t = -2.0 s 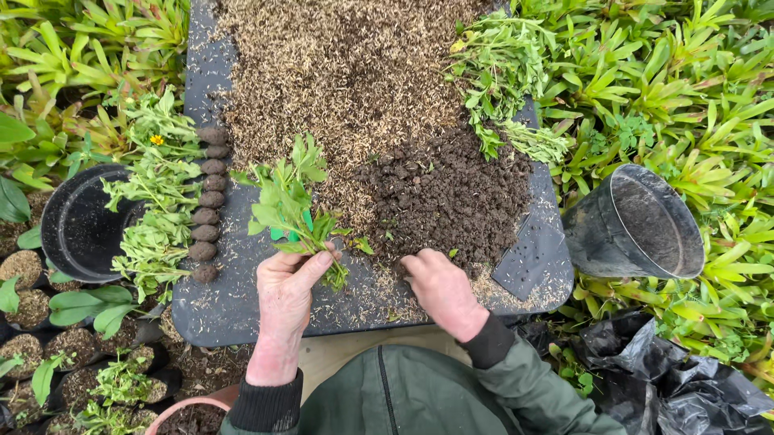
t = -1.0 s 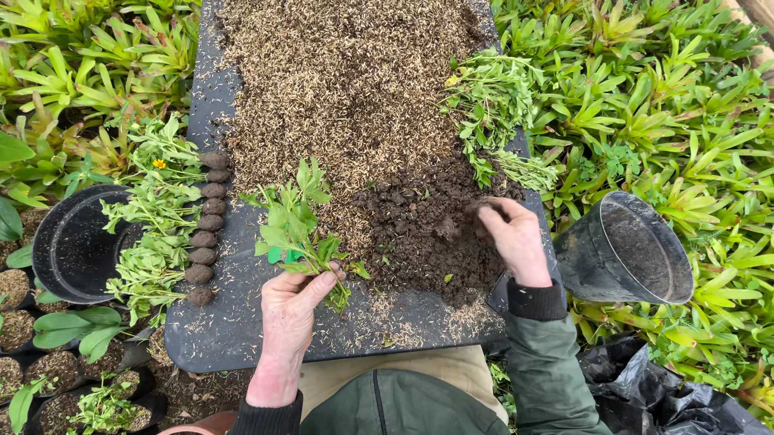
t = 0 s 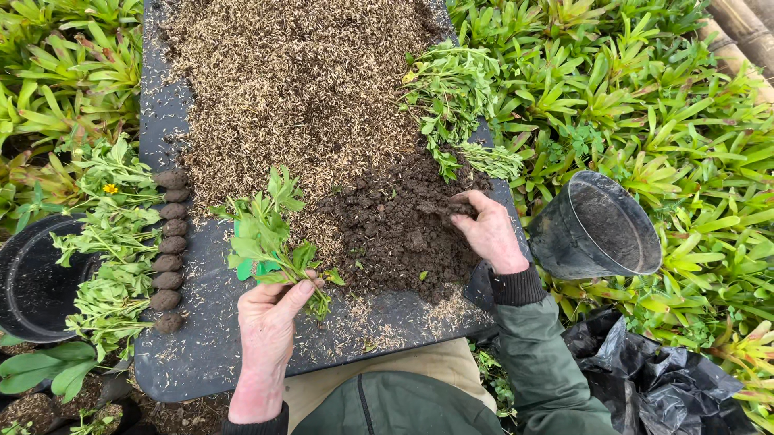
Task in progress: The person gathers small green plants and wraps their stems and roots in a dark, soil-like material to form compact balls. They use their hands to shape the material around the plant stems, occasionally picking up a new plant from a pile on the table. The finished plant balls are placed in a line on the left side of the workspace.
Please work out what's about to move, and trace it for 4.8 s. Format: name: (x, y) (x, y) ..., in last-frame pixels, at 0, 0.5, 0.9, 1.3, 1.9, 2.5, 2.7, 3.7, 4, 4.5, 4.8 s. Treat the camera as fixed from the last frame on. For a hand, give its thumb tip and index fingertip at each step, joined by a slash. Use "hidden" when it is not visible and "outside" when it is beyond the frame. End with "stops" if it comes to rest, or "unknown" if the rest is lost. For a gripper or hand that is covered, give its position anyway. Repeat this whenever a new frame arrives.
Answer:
bunch of leafy green cuttings: (273, 242) (279, 242) (283, 240) (285, 241) (281, 238) (332, 188) (343, 185) (346, 196) (345, 197) (340, 201) (331, 204)
dark soil ball: hidden hidden hidden (468, 220) (449, 216) (400, 233) (401, 232) (401, 253) (399, 257) stops
left hand: (312, 285)/(309, 271) (319, 285)/(317, 271) (320, 287)/(317, 272) (322, 285)/(321, 272) (320, 285)/(319, 270) (372, 229)/(368, 217) (385, 223)/(380, 210) (389, 231)/(384, 221) (386, 233)/(381, 224) (381, 235)/(379, 228) (372, 238)/(369, 231)
right hand: (456, 216)/(451, 203) (461, 209)/(457, 203) (473, 219)/(470, 210) (474, 209)/(468, 204) (451, 205)/(449, 198) (428, 210)/(400, 205) (401, 239)/(396, 211) (395, 251)/(399, 231) (396, 252)/(399, 232) (401, 247)/(398, 231) (399, 249)/(389, 229)

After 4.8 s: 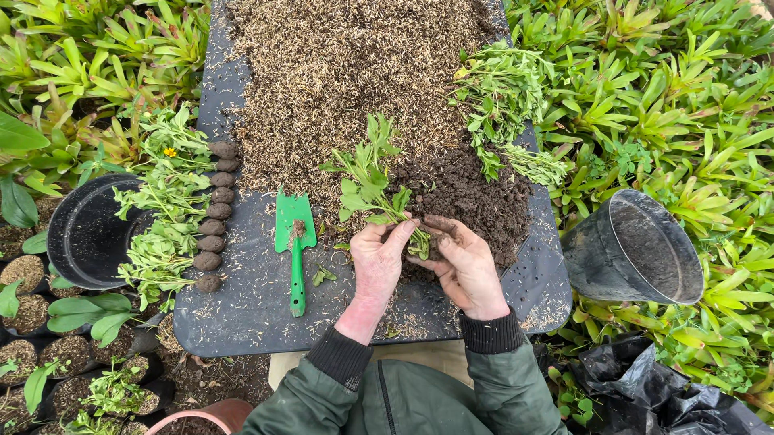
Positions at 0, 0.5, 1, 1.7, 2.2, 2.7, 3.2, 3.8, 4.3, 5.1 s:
left hand: (412, 225)/(409, 218) (423, 227)/(421, 218) (422, 238)/(420, 217) (425, 242)/(423, 225) (415, 234)/(409, 220) (420, 236)/(414, 225) (416, 239)/(413, 234) (422, 241)/(421, 234) (418, 237)/(420, 226) (415, 241)/(410, 221)
right hand: (438, 239)/(430, 219) (431, 235)/(433, 219) (429, 236)/(436, 221) (433, 235)/(436, 229) (424, 257)/(426, 221) (424, 257)/(425, 229) (425, 251)/(423, 232) (425, 246)/(424, 235) (431, 246)/(427, 230) (440, 246)/(431, 219)

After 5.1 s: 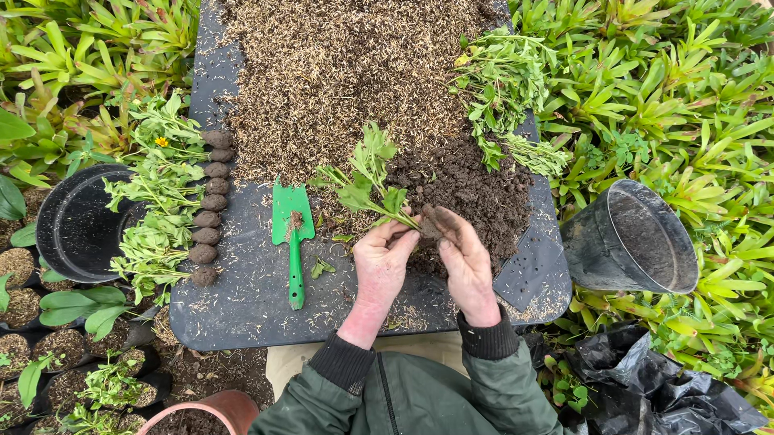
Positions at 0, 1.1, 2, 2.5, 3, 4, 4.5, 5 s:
bunch of leafy green cuttings: (370, 186) (370, 209) (351, 213) (354, 218) (354, 221) (347, 226) (349, 227) (355, 232)
dark soil ball: (428, 227) (437, 252) (423, 238) stops
left hand: (416, 232)/(411, 211) (430, 253)/(427, 222) (415, 231)/(407, 213) (419, 235)/(411, 218) (417, 235)/(411, 223) (414, 229)/(415, 220) (417, 232)/(417, 222) (413, 230)/(424, 224)
right hand: (442, 237)/(433, 209) (444, 247)/(440, 236) (407, 255)/(429, 218) (421, 247)/(427, 235) (426, 249)/(429, 229) (427, 250)/(422, 232) (432, 245)/(425, 234) (423, 246)/(432, 230)

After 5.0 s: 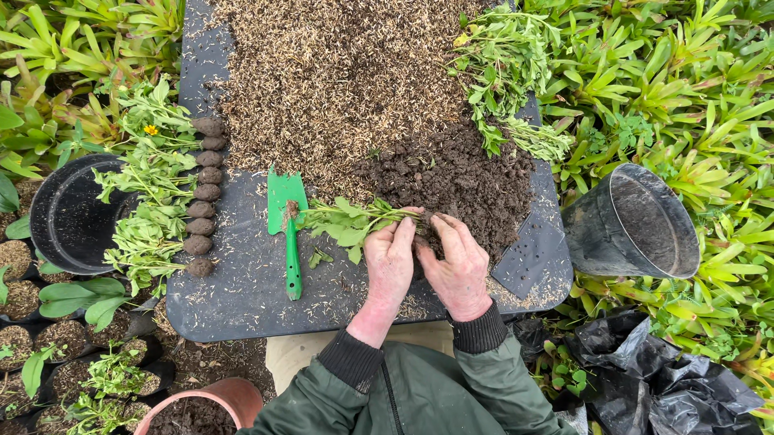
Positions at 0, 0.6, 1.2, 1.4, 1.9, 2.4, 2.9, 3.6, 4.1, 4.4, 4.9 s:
bunch of leafy green cuttings: (352, 221) (356, 219) (368, 218) (364, 208) (361, 204) (360, 201) (360, 195) (355, 198) (355, 198) (348, 195) (358, 196)
dark soil ball: (424, 227) (431, 230) (436, 238) (435, 234) (427, 232) (428, 232) (424, 233) (424, 228) (424, 225) (413, 226) (426, 232)
left hand: (411, 219)/(422, 212) (417, 228)/(425, 214) (425, 234)/(426, 219) (421, 231)/(425, 221) (421, 225)/(426, 216) (415, 221)/(420, 213) (415, 220)/(421, 212) (413, 217)/(419, 208) (416, 219)/(421, 209) (403, 214)/(406, 209) (416, 222)/(420, 216)
right hand: (421, 235)/(431, 218) (430, 236)/(433, 225) (424, 249)/(436, 228) (422, 240)/(436, 222) (424, 241)/(428, 223) (451, 234)/(451, 207) (426, 242)/(430, 221) (428, 244)/(434, 217) (427, 238)/(428, 225) (434, 246)/(420, 223) (430, 247)/(429, 235)

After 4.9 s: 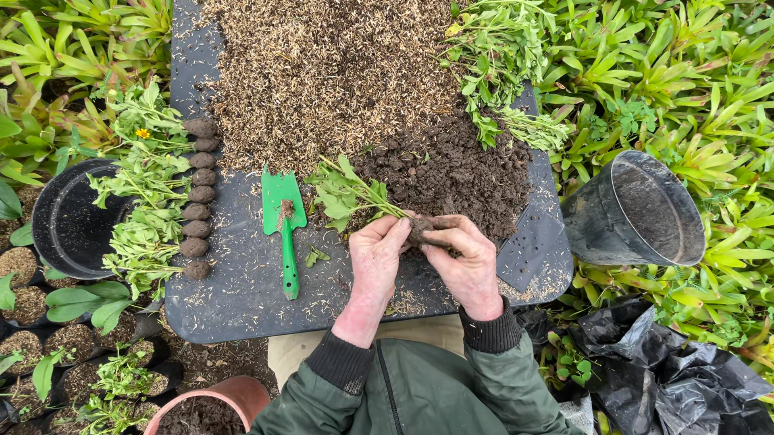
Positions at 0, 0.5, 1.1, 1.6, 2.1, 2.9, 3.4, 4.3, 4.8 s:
bunch of leafy green cuttings: (351, 193) (350, 199) (346, 170) (351, 165) (362, 148) (387, 149) (379, 131) (346, 139) (344, 140)
dark soil ball: (420, 228) (420, 231) (405, 233) (403, 239) (404, 239) (410, 238) (409, 236) (392, 237) (398, 235)
left hand: (410, 219)/(414, 212) (408, 222)/(415, 215) (391, 213)/(397, 201) (396, 215)/(397, 205) (398, 219)/(401, 199) (407, 225)/(427, 203) (392, 204)/(412, 225) (359, 196)/(387, 230) (365, 205)/(396, 232)
right hand: (423, 243)/(422, 231) (429, 242)/(438, 218) (410, 251)/(418, 215) (401, 249)/(400, 227) (410, 246)/(418, 234) (407, 253)/(417, 225) (408, 255)/(422, 227) (407, 252)/(404, 231) (402, 251)/(410, 228)

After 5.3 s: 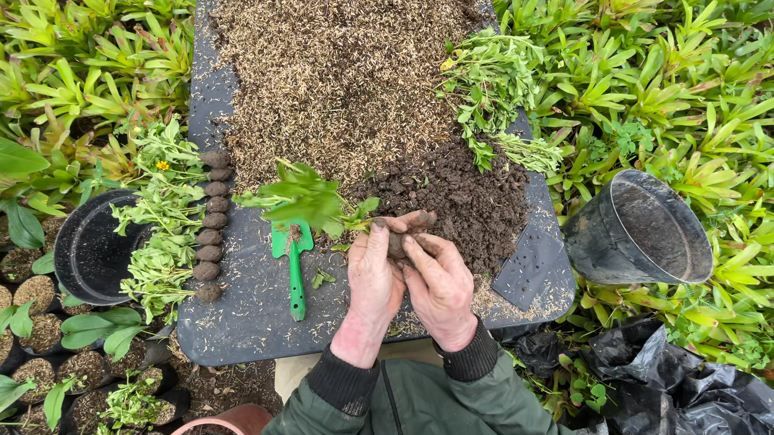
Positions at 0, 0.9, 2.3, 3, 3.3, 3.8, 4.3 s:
bunch of leafy green cuttings: (310, 204) (302, 205) (310, 214) (317, 229) (320, 228) (323, 232) (307, 245)
dark soil ball: (395, 245) (392, 248) (396, 252) (404, 259) (404, 257) (405, 256) (395, 253)
left hand: (378, 217)/(407, 226) (371, 220)/(398, 225) (378, 221)/(405, 225) (390, 235)/(415, 238) (390, 235)/(414, 235) (394, 235)/(417, 232) (378, 226)/(405, 226)
right hand: (409, 259)/(407, 239) (410, 258)/(407, 245) (411, 259)/(409, 252) (421, 251)/(422, 247) (419, 257)/(417, 249) (409, 265)/(415, 248) (408, 264)/(406, 247)

